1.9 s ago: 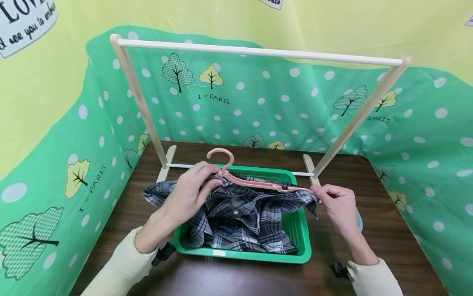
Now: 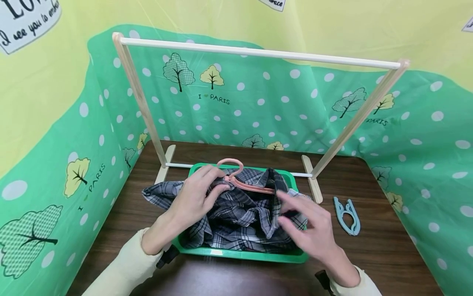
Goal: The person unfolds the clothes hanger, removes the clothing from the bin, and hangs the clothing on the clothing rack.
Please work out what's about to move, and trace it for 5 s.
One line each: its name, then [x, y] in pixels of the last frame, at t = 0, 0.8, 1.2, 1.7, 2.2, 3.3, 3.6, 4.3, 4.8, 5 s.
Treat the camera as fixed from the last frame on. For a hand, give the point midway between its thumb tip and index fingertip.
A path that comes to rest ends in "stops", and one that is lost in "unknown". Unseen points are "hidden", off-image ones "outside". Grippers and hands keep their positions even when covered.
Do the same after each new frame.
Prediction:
pink clothes hanger: [231, 178] [238, 177] [246, 172] [241, 176] [242, 176] [248, 174] [248, 177] [245, 183] [243, 187] [245, 182]
left hand: [235, 183] [232, 183] [214, 188] [227, 178] [220, 180] [228, 187] [223, 181] [234, 180] [224, 181] [229, 189]
right hand: [287, 204] [280, 190] [287, 191] [285, 192] [285, 192] [275, 191] [275, 194] stops

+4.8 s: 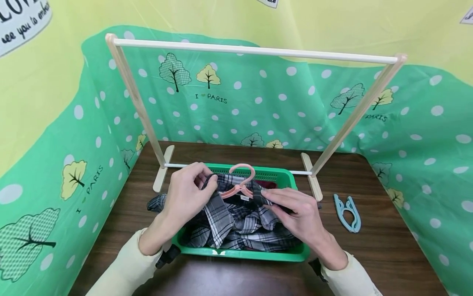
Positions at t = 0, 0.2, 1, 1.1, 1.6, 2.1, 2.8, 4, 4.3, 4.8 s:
pink clothes hanger: [240, 187] [242, 181] [245, 176] [244, 175] [248, 176] [252, 186] [242, 175] [243, 172] [242, 171] [245, 165]
black and gray plaid shirt: [239, 219] [239, 218] [239, 216] [239, 216] [240, 215] [239, 218] [238, 214] [239, 213] [240, 212] [241, 208]
left hand: [221, 180] [226, 189] [234, 191] [235, 190] [236, 190] [239, 196] [230, 187] [229, 182] [227, 181] [219, 173]
right hand: [272, 198] [274, 196] [279, 190] [279, 191] [277, 192] [274, 204] [288, 195] [299, 195] [303, 197] [309, 192]

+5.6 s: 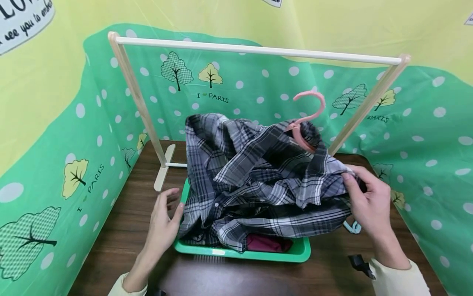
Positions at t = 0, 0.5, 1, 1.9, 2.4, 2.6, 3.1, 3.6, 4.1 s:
pink clothes hanger: [295, 125] [330, 100] [353, 80] [354, 87] stops
black and gray plaid shirt: [266, 183] [286, 173] [305, 166] [304, 168] [305, 167] [305, 167] [305, 167] [307, 165] [306, 163]
right hand: [351, 171] [387, 154] [413, 138] [409, 143] [374, 170] [332, 199] [282, 225] [275, 211] [284, 198]

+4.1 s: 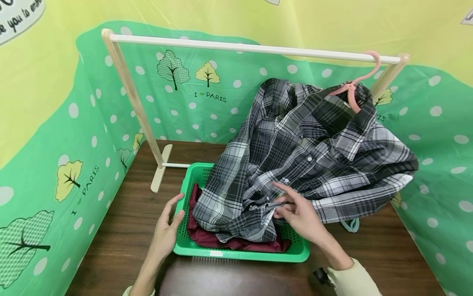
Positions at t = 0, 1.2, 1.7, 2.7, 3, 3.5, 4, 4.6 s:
black and gray plaid shirt: [305, 162] [316, 151] [315, 150] [314, 152] [314, 151] [318, 150] [326, 144] [331, 142]
right hand: [283, 197] [313, 173] [312, 179] [270, 201] [261, 206] [275, 193] [298, 175] [314, 168]

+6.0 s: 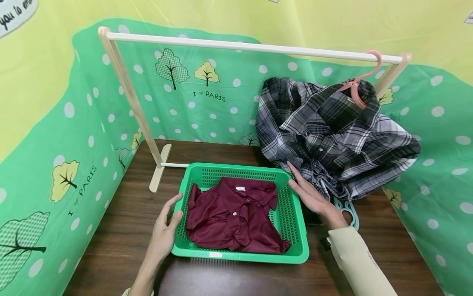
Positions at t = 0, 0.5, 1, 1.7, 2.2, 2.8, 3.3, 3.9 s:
right hand: [297, 171] [305, 168] [300, 173] [328, 185] [346, 207] [366, 212] [372, 214] [369, 217]

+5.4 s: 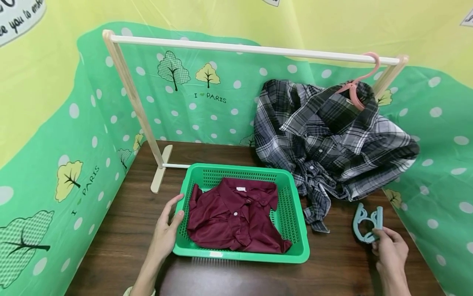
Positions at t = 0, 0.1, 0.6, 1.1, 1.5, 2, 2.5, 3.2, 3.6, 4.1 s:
light blue folding hanger: [367, 224] [371, 224] [377, 219] [342, 201] [317, 193] [280, 191] [259, 194] [257, 202] [256, 202] [253, 200]
left hand: [190, 203] [190, 203] [191, 203] [191, 202] [195, 198] [241, 194] [260, 186] [258, 192] [253, 190] [235, 188]
right hand: [384, 228] [389, 229] [392, 228] [359, 208] [335, 197] [295, 196] [275, 201] [273, 184] [274, 189] [287, 190]

